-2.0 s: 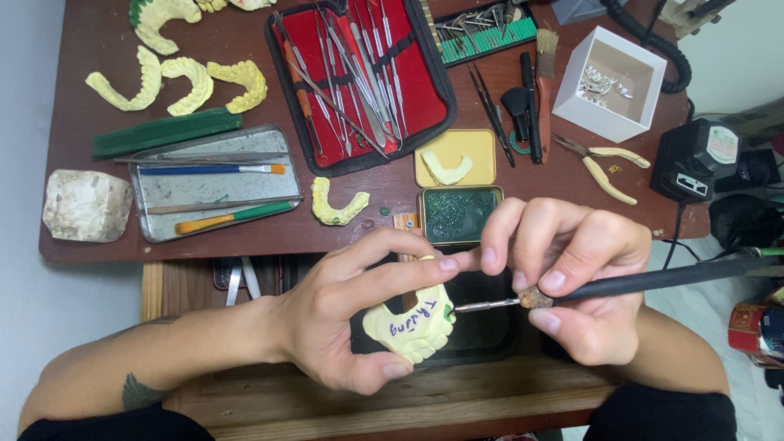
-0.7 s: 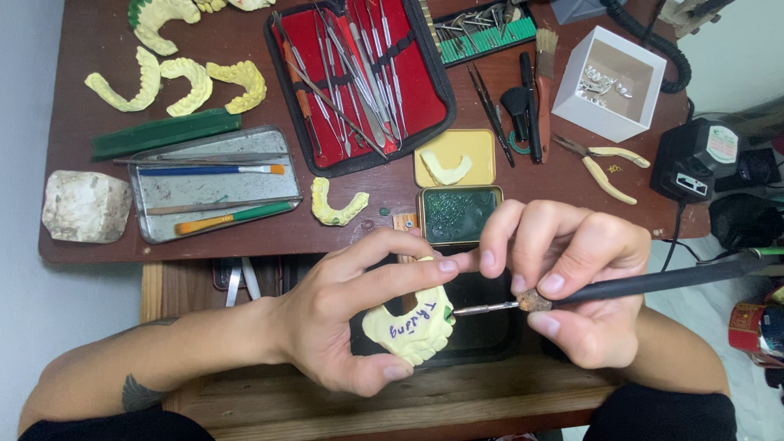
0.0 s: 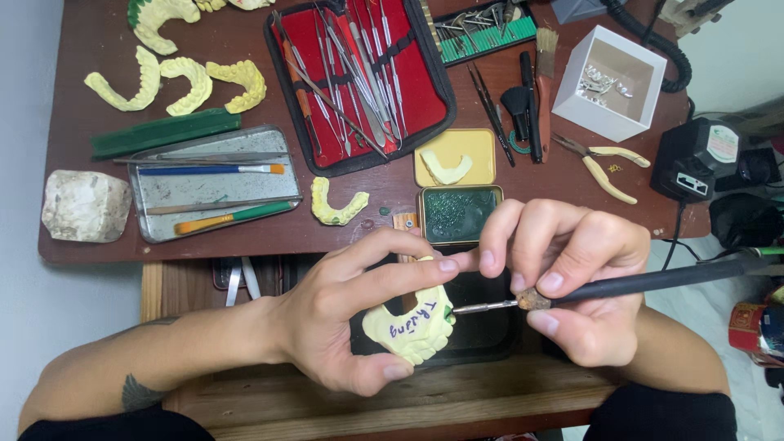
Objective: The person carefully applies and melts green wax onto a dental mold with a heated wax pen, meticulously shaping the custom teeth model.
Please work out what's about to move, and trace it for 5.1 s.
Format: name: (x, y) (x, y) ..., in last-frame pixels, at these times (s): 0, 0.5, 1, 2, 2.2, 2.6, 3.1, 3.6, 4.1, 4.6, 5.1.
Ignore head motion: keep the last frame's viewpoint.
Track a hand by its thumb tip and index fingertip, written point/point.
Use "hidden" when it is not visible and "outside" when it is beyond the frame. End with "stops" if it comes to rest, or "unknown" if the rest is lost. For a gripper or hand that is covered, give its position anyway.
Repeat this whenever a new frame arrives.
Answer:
yellow dental mold with handwriting: (414, 328) (413, 327) (413, 328) (415, 329) (415, 329) (427, 294) (425, 290) (424, 290) (423, 281) (425, 270) (437, 282)
black heated wax pen: (625, 284) (624, 284) (625, 284) (627, 282) (628, 280) (636, 262) (636, 257) (638, 255) (617, 232) (581, 214) (574, 226)
left hand: (407, 364)/(444, 265) (407, 364)/(444, 265) (404, 366)/(445, 265) (406, 366)/(444, 265) (407, 364)/(445, 266) (430, 333)/(434, 251) (423, 310)/(425, 264) (426, 323)/(425, 259) (416, 326)/(430, 253) (426, 313)/(434, 221) (433, 316)/(451, 247)
right hand: (540, 312)/(557, 291) (542, 311)/(559, 289) (540, 312)/(557, 288) (542, 309)/(560, 287) (541, 305)/(557, 283) (569, 280)/(592, 255) (580, 275)/(598, 246) (584, 274)/(601, 242) (546, 246)/(562, 214) (515, 211)/(530, 197) (505, 217)/(520, 215)

